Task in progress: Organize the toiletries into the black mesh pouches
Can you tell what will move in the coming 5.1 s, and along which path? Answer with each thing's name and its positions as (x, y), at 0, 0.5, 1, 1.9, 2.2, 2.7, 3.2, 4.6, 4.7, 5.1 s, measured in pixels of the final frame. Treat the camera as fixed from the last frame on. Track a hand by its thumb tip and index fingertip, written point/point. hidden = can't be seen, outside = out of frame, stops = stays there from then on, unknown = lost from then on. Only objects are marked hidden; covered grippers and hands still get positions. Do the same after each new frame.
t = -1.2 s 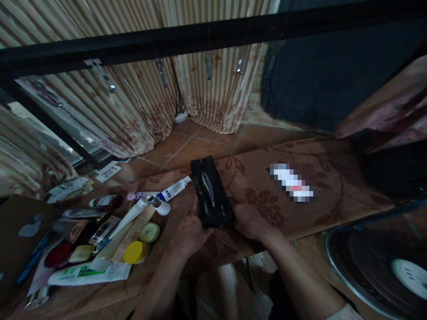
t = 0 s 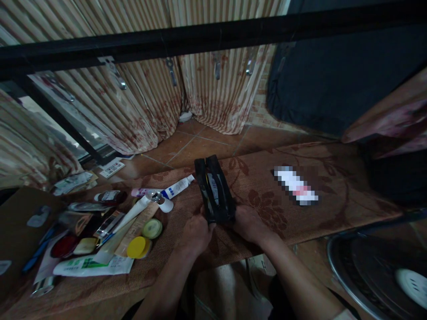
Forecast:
left hand: (211, 224)/(208, 223) (210, 227)/(206, 223) (200, 221)/(193, 187) (206, 214)/(208, 189) (204, 222)/(212, 200) (210, 226)/(212, 212) (217, 225)/(212, 213) (214, 211)/(205, 217) (212, 212)/(204, 213) (210, 212)/(210, 203)
right hand: (227, 221)/(226, 217) (228, 220)/(228, 220) (223, 221)/(225, 219) (224, 221)/(227, 219) (225, 219)/(225, 215) (225, 220)/(226, 220) (225, 220)/(227, 221) (224, 211)/(230, 219) (224, 211)/(232, 216) (226, 213)/(220, 205)

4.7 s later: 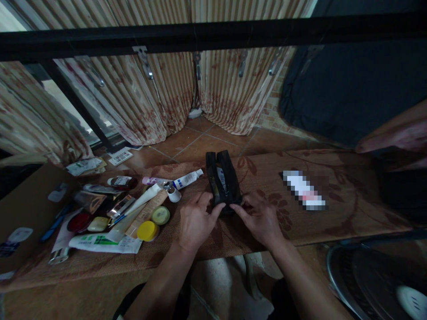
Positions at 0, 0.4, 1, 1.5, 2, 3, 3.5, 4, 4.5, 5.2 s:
filled black mesh pouch: (223, 180) (221, 181) (221, 181) (222, 183) (223, 184) (235, 178) (246, 174) (259, 169) (263, 168) (265, 170)
left hand: (221, 204)/(213, 204) (219, 204)/(220, 195) (222, 203)/(224, 203) (218, 214)/(203, 180) (222, 217)/(224, 203) (231, 207)/(237, 193) (244, 203)/(246, 185) unknown
right hand: (233, 205)/(240, 210) (235, 206)/(231, 198) (234, 203)/(229, 202) (229, 215)/(241, 186) (230, 217)/(229, 210) (242, 208)/(241, 199) (252, 205)/(252, 193) (265, 195)/(264, 188) (269, 193)/(268, 184) (269, 197)/(267, 188)

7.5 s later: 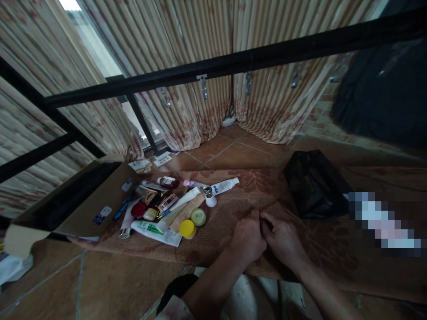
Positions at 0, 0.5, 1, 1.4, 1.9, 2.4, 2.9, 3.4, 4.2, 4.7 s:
empty black mesh pouch: hidden hidden hidden (70, 191) (78, 188) (17, 198) outside (258, 219) (271, 215) (267, 211)
left hand: (263, 231)/(264, 219) (249, 234)/(250, 216) (157, 237)/(162, 223) (51, 218)/(51, 209) (53, 211)/(60, 205) outside outside (230, 223)/(228, 220) (263, 216)/(253, 203) (245, 212)/(246, 192)
right hand: (262, 221)/(257, 226) (252, 222)/(245, 223) (236, 227)/(233, 230) (234, 230)/(231, 233) (234, 229)/(231, 234) (235, 230)/(232, 236) (238, 229)/(234, 235) (274, 211)/(266, 210) (273, 207)/(279, 191) (287, 209)/(282, 196)

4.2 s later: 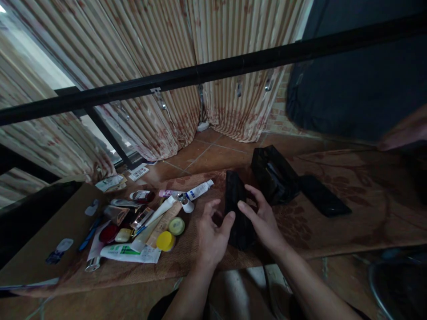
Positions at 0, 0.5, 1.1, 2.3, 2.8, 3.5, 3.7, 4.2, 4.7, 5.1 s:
empty black mesh pouch: (239, 210) (236, 207) (229, 202) (230, 203) (232, 207) (220, 205) (220, 207) (231, 213) (235, 210) (236, 216)
left hand: (231, 212)/(222, 202) (216, 212)/(213, 193) (239, 237)/(236, 237) (230, 215)/(231, 217) (227, 213)/(232, 217) (229, 237)/(238, 232) (223, 230)/(231, 207) (223, 218)/(222, 195) (232, 254)/(249, 231) (242, 255)/(244, 219)
right hand: (238, 203)/(243, 187) (252, 202)/(247, 191) (241, 193)/(238, 190) (245, 204)/(243, 191) (245, 208)/(242, 200) (233, 233)/(228, 217) (232, 234)/(230, 222) (234, 243)/(233, 251) (268, 187)/(260, 178) (259, 193)/(253, 185)

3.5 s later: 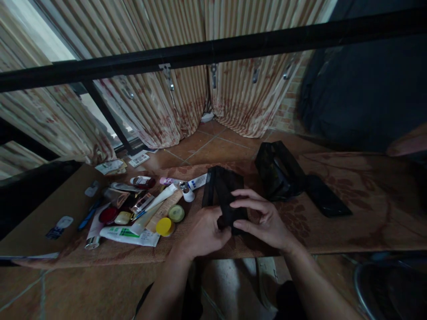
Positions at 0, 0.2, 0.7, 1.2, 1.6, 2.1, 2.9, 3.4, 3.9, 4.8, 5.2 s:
empty black mesh pouch: (223, 196) (224, 197) (235, 205) (239, 201) (241, 207) (239, 205) (232, 200) (232, 197) stops
left hand: (230, 228)/(239, 224) (225, 220)/(235, 198) (227, 208)/(227, 186) (233, 244)/(253, 223) (246, 245)/(249, 211) (252, 231)/(251, 222) (236, 211)/(238, 208) (242, 221)/(239, 204) (246, 213)/(249, 210) (252, 212)/(249, 204) (226, 197)/(231, 198)
right hand: (235, 224)/(231, 208) (234, 224)/(233, 213) (236, 233)/(234, 241) (275, 182)/(267, 173) (265, 186)/(259, 178) (268, 188)/(261, 175) (258, 190)/(253, 177) (254, 189)/(256, 174) (248, 214)/(249, 191) (247, 203)/(242, 200) (250, 206)/(243, 199)

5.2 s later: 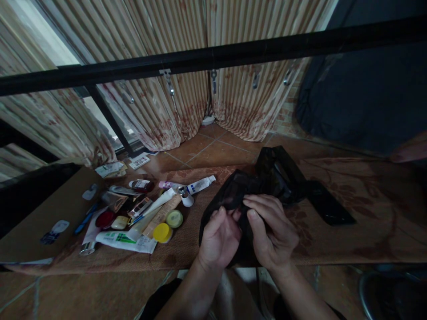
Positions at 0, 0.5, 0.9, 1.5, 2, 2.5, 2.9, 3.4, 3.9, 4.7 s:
empty black mesh pouch: (228, 203) (232, 202) (232, 203) (234, 204) (233, 204) (236, 206) (246, 215) (254, 226) (235, 213) (225, 210)
left hand: (225, 205)/(230, 205) (240, 216)/(239, 220) (246, 217)/(249, 221) (245, 218)/(247, 212) (228, 211)/(241, 209) (269, 253)/(270, 230) (172, 213)/(188, 195) (266, 273)/(249, 201) (219, 212)/(218, 191) (211, 203)/(209, 194)
right hand: (250, 214)/(242, 207) (239, 217)/(246, 198) (243, 211)/(245, 202) (249, 209)/(247, 207) (251, 210)/(249, 203) (264, 200)/(261, 201) (273, 196)/(270, 198) (284, 193)/(280, 198) (260, 191)/(267, 173) (243, 207)/(242, 193)

